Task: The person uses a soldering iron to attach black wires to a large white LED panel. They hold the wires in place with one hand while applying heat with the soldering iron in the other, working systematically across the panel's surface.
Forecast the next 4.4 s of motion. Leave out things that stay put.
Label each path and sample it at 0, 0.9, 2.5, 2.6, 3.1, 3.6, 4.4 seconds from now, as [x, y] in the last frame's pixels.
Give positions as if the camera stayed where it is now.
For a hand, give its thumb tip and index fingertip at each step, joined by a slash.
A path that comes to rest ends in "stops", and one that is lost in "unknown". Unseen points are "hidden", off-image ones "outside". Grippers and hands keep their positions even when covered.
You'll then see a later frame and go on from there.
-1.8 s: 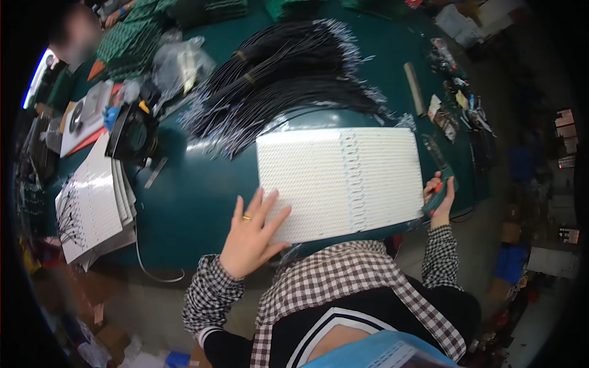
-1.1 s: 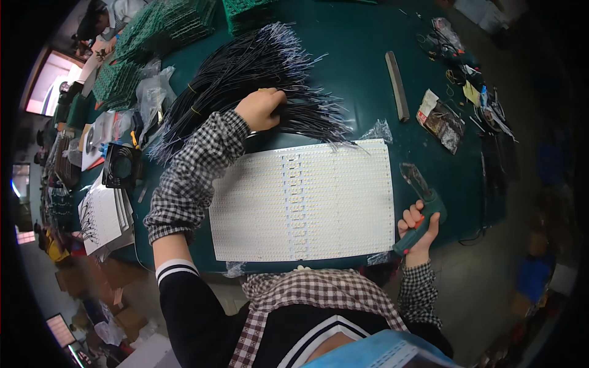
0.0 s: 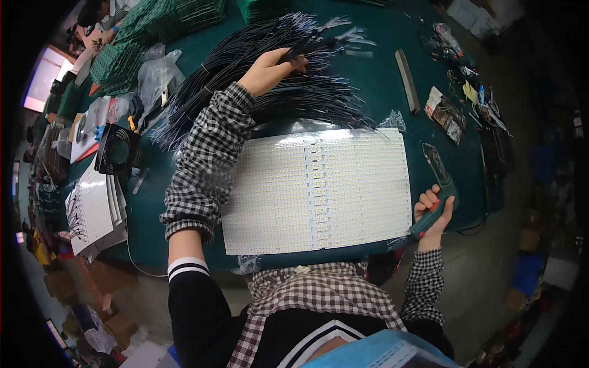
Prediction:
green soldering gun: [445, 184] [450, 189] [443, 167] [436, 174] [413, 183] [406, 183] [404, 184]
small bunch of black wires: [293, 57] [297, 193] [292, 192] stops
left hand: [302, 59]/[305, 61] [290, 208]/[289, 196] [307, 151]/[302, 149] [309, 151]/[305, 147] stops
right hand: [452, 198]/[436, 188] [458, 203]/[440, 192] [447, 187]/[427, 173] [438, 195]/[422, 180] [410, 203]/[401, 190] [403, 204]/[395, 190] [396, 208]/[392, 192]

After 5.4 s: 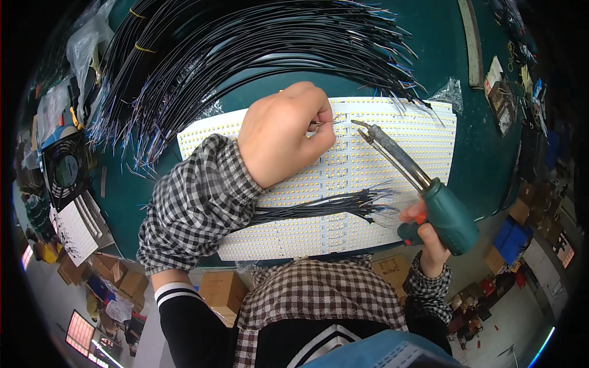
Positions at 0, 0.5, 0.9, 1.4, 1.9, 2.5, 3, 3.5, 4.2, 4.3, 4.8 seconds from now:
green soldering gun: [437, 192] [440, 194] [437, 194] [429, 193] [424, 192] [432, 193] [427, 192] [422, 192] [427, 194] [428, 194] [441, 192]
right hand: [417, 229]/[417, 191] [423, 230]/[417, 198] [419, 230]/[415, 199] [404, 226]/[413, 196] [394, 225]/[411, 190] [398, 227]/[415, 194] [397, 227]/[413, 193] [392, 227]/[411, 192] [396, 228]/[407, 202] [400, 229]/[410, 198] [422, 227]/[420, 189]

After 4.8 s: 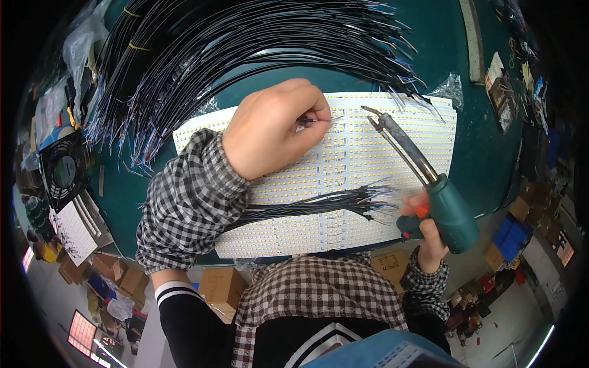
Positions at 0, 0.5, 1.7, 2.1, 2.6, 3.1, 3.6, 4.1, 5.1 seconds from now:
green soldering gun: [440, 188] [444, 189] [424, 190] [422, 189] [429, 189] [465, 194] [467, 205] [465, 205] [435, 199]
small bunch of black wires: [294, 208] [294, 208] [294, 208] [294, 208] [294, 208] [294, 208] [305, 194] [296, 204] [296, 204]
black wire: [306, 121] [305, 125] hidden hidden hidden [315, 110] [232, 136] stops
black wire: hidden hidden hidden hidden hidden hidden hidden [327, 146] [305, 129]
left hand: [322, 124]/[319, 114] [318, 125]/[318, 119] [320, 118]/[318, 111] [320, 118]/[318, 111] [320, 118]/[318, 111] [318, 127]/[316, 104] [298, 178]/[295, 174] [321, 146]/[315, 138] [321, 129]/[316, 125]
right hand: [421, 223]/[419, 184] [426, 224]/[423, 184] [392, 223]/[409, 189] [391, 223]/[409, 188] [397, 225]/[411, 193] [452, 226]/[450, 187] [451, 236]/[449, 193] [449, 240]/[447, 195] [418, 235]/[416, 193]

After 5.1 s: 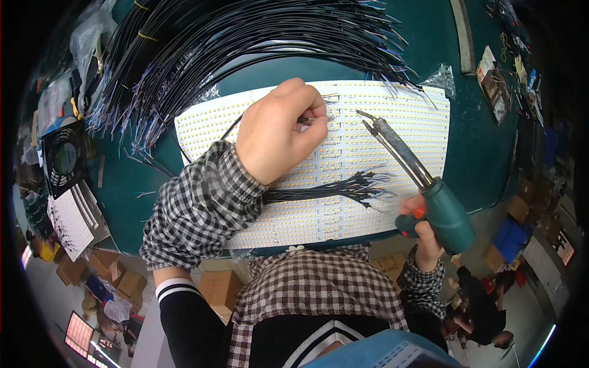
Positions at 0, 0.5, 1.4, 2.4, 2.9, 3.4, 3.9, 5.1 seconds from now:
green soldering gun: [435, 190] [421, 189] [414, 186] [431, 186] [426, 188] [422, 189] [420, 188] [414, 188]
right hand: [420, 226]/[416, 186] [393, 222]/[404, 193] [386, 218]/[402, 187] [411, 220]/[414, 182] [408, 222]/[404, 195] [393, 222]/[404, 192] [392, 221]/[403, 192] [385, 219]/[399, 190]

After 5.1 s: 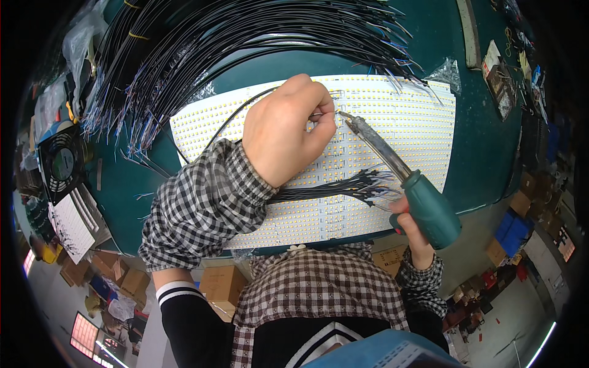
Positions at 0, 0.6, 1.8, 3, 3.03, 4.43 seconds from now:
green soldering gun: [416, 185] [429, 185] [452, 180] [456, 189] [456, 190] [462, 194]
black wire: [315, 115] [316, 114] [230, 140] [226, 148] stops
left hand: [323, 114]/[323, 111] [324, 114]/[323, 109] [322, 135]/[331, 113] [314, 136]/[328, 115] [313, 137]/[328, 115] [299, 171]/[295, 166]
right hand: [386, 217]/[401, 187] [406, 218]/[406, 193] [437, 204]/[437, 178] [442, 221]/[438, 184] [442, 221]/[438, 184] [449, 226]/[443, 185]

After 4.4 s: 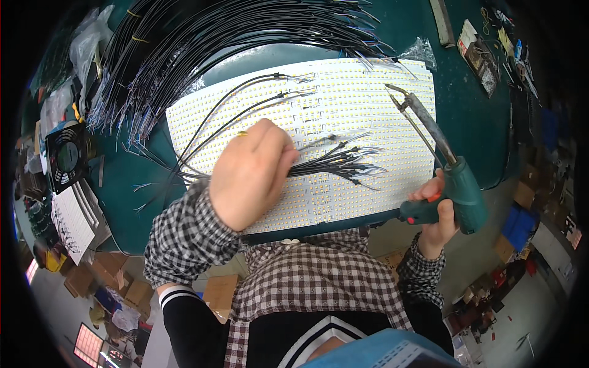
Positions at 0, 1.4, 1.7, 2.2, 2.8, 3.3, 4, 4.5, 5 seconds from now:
green soldering gun: [456, 169] [441, 163] [435, 162] [428, 165] [414, 173] [407, 174] [410, 173] [421, 168] [434, 147]
black wire: [306, 146] [284, 109] [289, 105] [293, 105] [295, 107] [296, 110] [295, 112] [289, 108] hidden
left hand: [287, 156]/[282, 150] [297, 103]/[294, 96] [304, 102]/[300, 97] [300, 107]/[298, 102] [301, 108]/[298, 105] [302, 111]/[299, 107] [301, 110]/[298, 106] [301, 111]/[300, 105] [315, 105]/[312, 100]
right hand: [446, 203]/[436, 165] [428, 199]/[419, 163] [422, 200]/[414, 165] [415, 202]/[407, 168] [400, 207]/[396, 183] [381, 210]/[396, 174] [385, 208]/[394, 180] [403, 200]/[403, 169] [426, 178]/[425, 152]

